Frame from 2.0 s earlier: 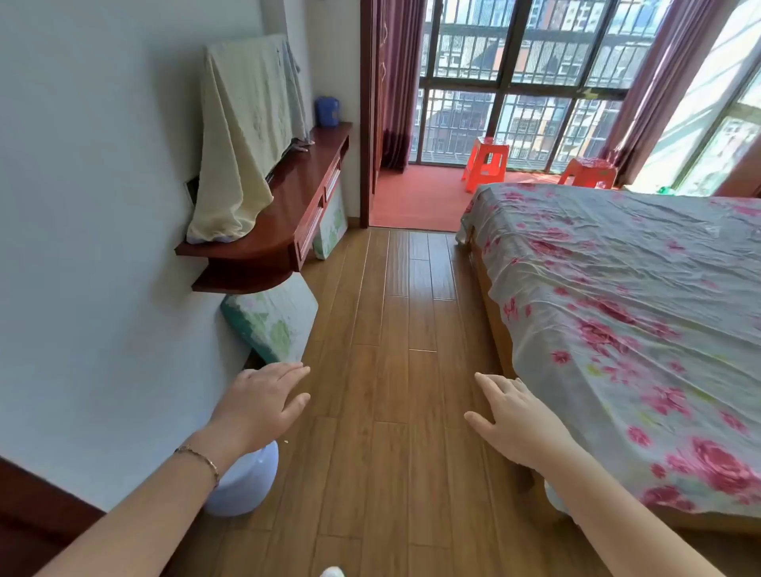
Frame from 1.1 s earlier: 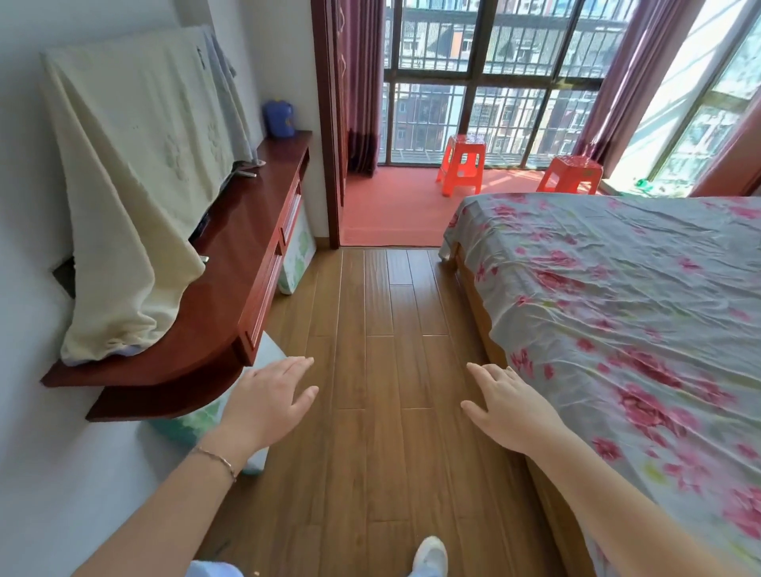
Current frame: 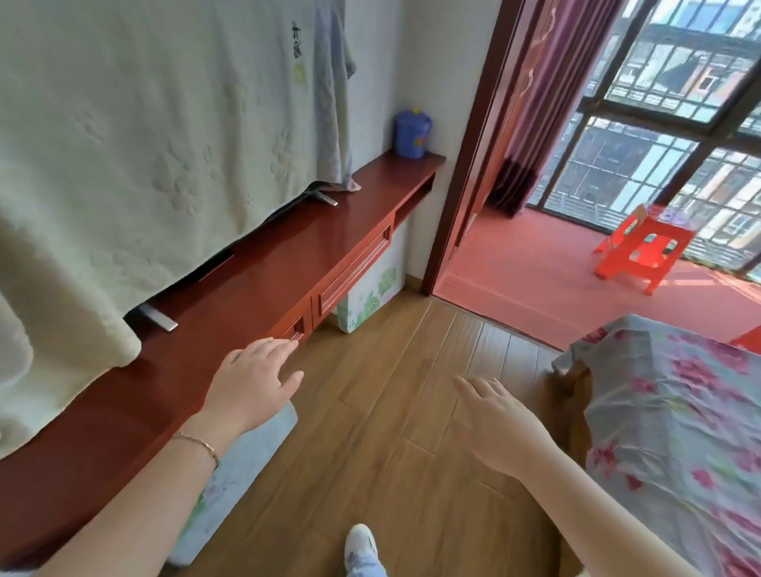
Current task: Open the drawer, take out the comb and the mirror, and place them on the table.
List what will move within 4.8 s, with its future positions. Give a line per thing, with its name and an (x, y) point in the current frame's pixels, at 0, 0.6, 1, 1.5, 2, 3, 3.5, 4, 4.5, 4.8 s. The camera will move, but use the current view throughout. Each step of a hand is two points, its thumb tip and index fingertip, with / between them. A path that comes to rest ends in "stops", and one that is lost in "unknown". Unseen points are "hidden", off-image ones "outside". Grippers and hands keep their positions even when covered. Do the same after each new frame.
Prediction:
red-fronted wooden drawer: (289, 332) (289, 332) (289, 332) (289, 332) (289, 332) (284, 425) (297, 398) stops
left hand: (301, 366)/(297, 339) (193, 342)/(171, 326) (169, 390)/(134, 381) (202, 409)/(205, 397) (201, 465)/(212, 456) (259, 513)/(258, 494) (296, 518)/(296, 513) (285, 372)/(287, 377) (273, 404)/(266, 415) (267, 432)/(264, 431)
right hand: (451, 410)/(450, 363) (302, 311)/(278, 287) (256, 326)/(226, 314) (270, 341)/(259, 344) (296, 359)/(288, 358) (344, 381)/(339, 376) (361, 394)/(350, 399) (321, 381)/(317, 391) (291, 374)/(292, 360) (289, 382)/(289, 363)

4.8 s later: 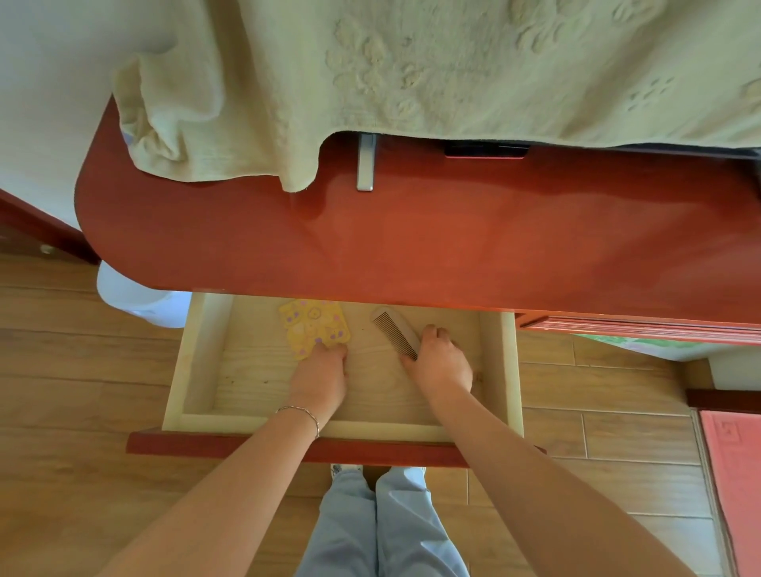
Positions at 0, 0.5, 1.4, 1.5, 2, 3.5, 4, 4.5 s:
red-fronted wooden drawer: (342, 419) (342, 419) (342, 419) (342, 419) (342, 419) (342, 419) (339, 428) (338, 396)
yellow hand mirror: (315, 330) (317, 330) (384, 369) (401, 343) (432, 207) (424, 208) stops
cream comb: (397, 333) (397, 332) (453, 330) (465, 302) (495, 216) (486, 225) stops
left hand: (335, 368)/(338, 361) (322, 379)/(306, 351) (329, 415)/(351, 391) (349, 403)/(369, 374) (427, 272)/(424, 249) (406, 306)/(400, 271) (332, 450)/(314, 332) (322, 436)/(319, 327)
right hand: (402, 354)/(428, 333) (415, 352)/(423, 346) (477, 333)/(471, 326) (491, 312)/(482, 305) (510, 241)/(508, 234) (466, 317)/(469, 270) (411, 467)/(415, 364) (429, 440)/(439, 339)

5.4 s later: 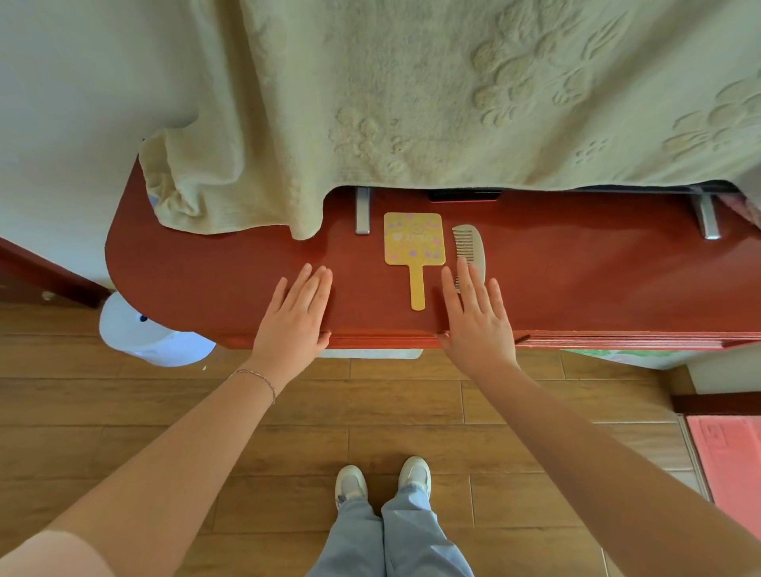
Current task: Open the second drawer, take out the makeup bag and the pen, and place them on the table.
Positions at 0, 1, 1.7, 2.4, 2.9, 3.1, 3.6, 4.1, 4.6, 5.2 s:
red-fronted wooden drawer: (624, 343) (624, 343) (624, 343) (624, 343) (624, 343) (624, 343) (606, 350) (610, 359) (622, 412) (622, 438)
left hand: (319, 341)/(322, 277) (572, 423)/(569, 370) (655, 419)/(633, 362) (641, 363)/(609, 322) (619, 373)/(589, 337) (592, 376)/(565, 361) (530, 345)/(533, 349) (528, 366)/(536, 373) (552, 437)/(553, 435) (653, 486)/(644, 486)
right hand: (440, 335)/(450, 270) (728, 517)/outside outside outside (734, 356)/(717, 315) (750, 387)/(729, 366) (664, 355)/(668, 344) (672, 375)/(674, 367) (699, 439)/(700, 433) (719, 485)/(691, 470)

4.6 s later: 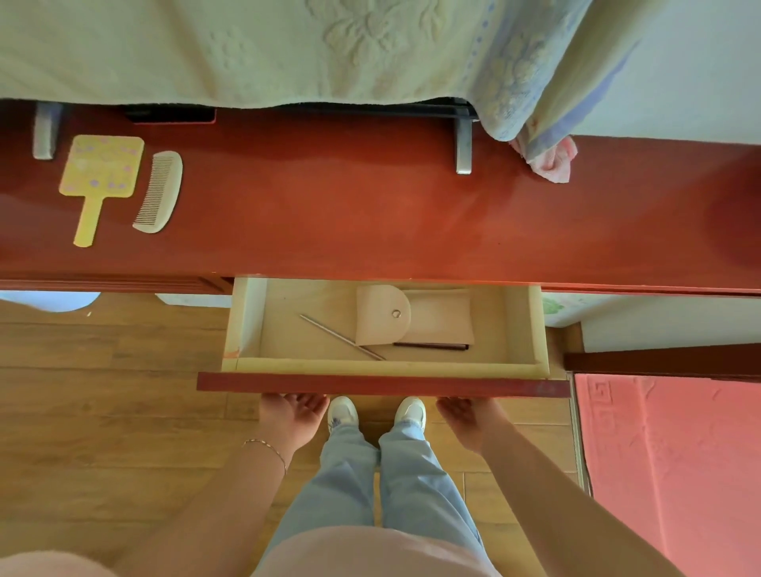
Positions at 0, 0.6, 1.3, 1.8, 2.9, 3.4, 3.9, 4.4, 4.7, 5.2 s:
red-fronted wooden drawer: (383, 364) (381, 390) stops
beige makeup pouch: (414, 316) (414, 316) (414, 316) (410, 326) (290, 207) (236, 185) (242, 190) stops
thin silver makeup pencil: (341, 337) (341, 337) (341, 337) (341, 337) (341, 337) (341, 337) (341, 337) (341, 337) (357, 359) (371, 276)
dark pen: (430, 346) (430, 346) (430, 346) (430, 346) (430, 346) (430, 346) (430, 346) (430, 346) (417, 364) (422, 264)
left hand: (286, 386)/(310, 384) (356, 436)/(363, 436) (347, 339)/(354, 333) (369, 338)/(364, 327) (271, 209)/(275, 191) (211, 183)/(215, 160) (224, 203)/(231, 176) (350, 352)/(357, 339) (344, 344)/(352, 345) (358, 295)/(361, 292)
right hand: (451, 392)/(447, 387) (440, 438)/(435, 422) (452, 309)/(445, 292) (442, 315)/(440, 319) (346, 226)/(337, 221) (279, 207)/(272, 202) (293, 220)/(289, 225) (434, 356)/(432, 352) (435, 354)/(428, 351) (426, 280)/(428, 271)

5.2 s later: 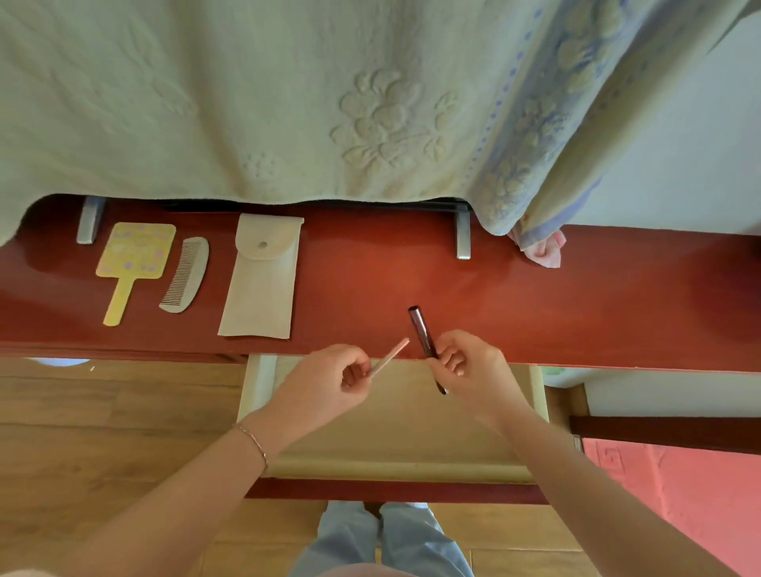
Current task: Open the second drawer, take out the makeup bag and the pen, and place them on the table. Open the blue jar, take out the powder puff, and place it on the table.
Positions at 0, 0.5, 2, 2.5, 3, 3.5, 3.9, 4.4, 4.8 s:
red-fronted wooden drawer: (390, 464) (390, 464) (390, 461) (391, 433) (392, 379) (402, 368) (480, 378) hidden hidden
thin silver makeup pencil: (380, 363) (345, 285) (337, 282) (337, 282) (337, 282) (337, 282) (337, 282) (337, 282) hidden
dark pen: (428, 349) (380, 273) (366, 278) (366, 278) (366, 278) (366, 278) (366, 278) (366, 278) hidden
left hand: (367, 378)/(370, 375) (344, 274)/(339, 274) (336, 499)/(335, 398) (328, 469)/(345, 380) (329, 385)/(344, 321) (358, 373)/(367, 315) (457, 365)/(472, 312) (705, 431)/(685, 374) outside/(759, 364)
right hand: (431, 364)/(433, 356) (378, 274)/(385, 280) (445, 506)/(438, 401) (457, 481)/(450, 380) (459, 399)/(465, 322) (458, 376)/(465, 314) (562, 414)/(599, 361) outside outside

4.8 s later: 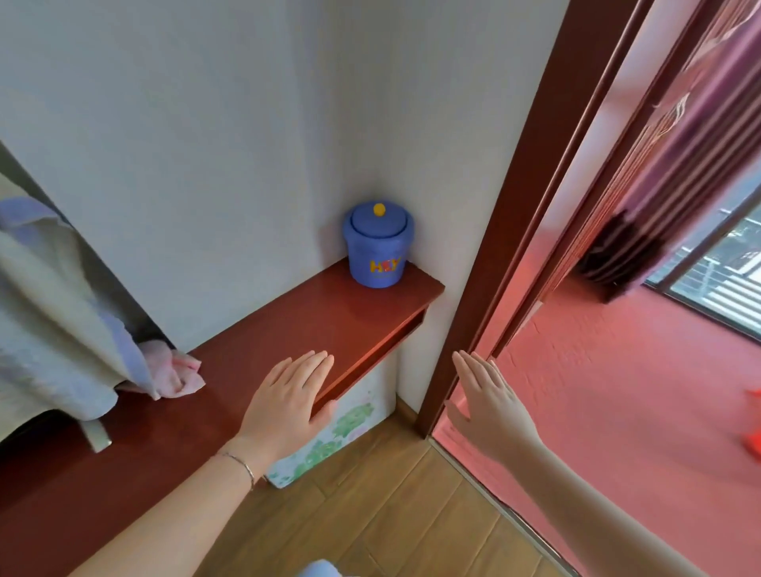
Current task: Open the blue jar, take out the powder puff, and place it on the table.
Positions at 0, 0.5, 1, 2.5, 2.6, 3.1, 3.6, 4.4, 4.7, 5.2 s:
blue jar lid with yellow knob: (379, 218) (379, 218) (379, 218) (405, 170) (402, 171) (381, 170) (377, 219) (374, 219) (375, 222) (367, 205)
round white powder puff: hidden hidden hidden hidden hidden (342, 208) (306, 301) (314, 320) stops
left hand: (335, 390)/(324, 365) (349, 299)/(340, 280) (336, 264)/(325, 252) (381, 219)/(382, 231) (381, 213)/(383, 221) (325, 193)/(332, 183) (286, 286)/(289, 281) (293, 306)/(298, 300) (296, 295)/(294, 295) (256, 307)/(247, 304)
right hand: (446, 393)/(456, 345) (403, 271)/(412, 244) (380, 211)/(379, 198) (415, 170)/(409, 164) (412, 170)/(407, 163) (392, 167)/(385, 170) (382, 212)/(385, 218) (377, 212)/(382, 217) (376, 219)/(382, 213) (294, 282)/(283, 264)

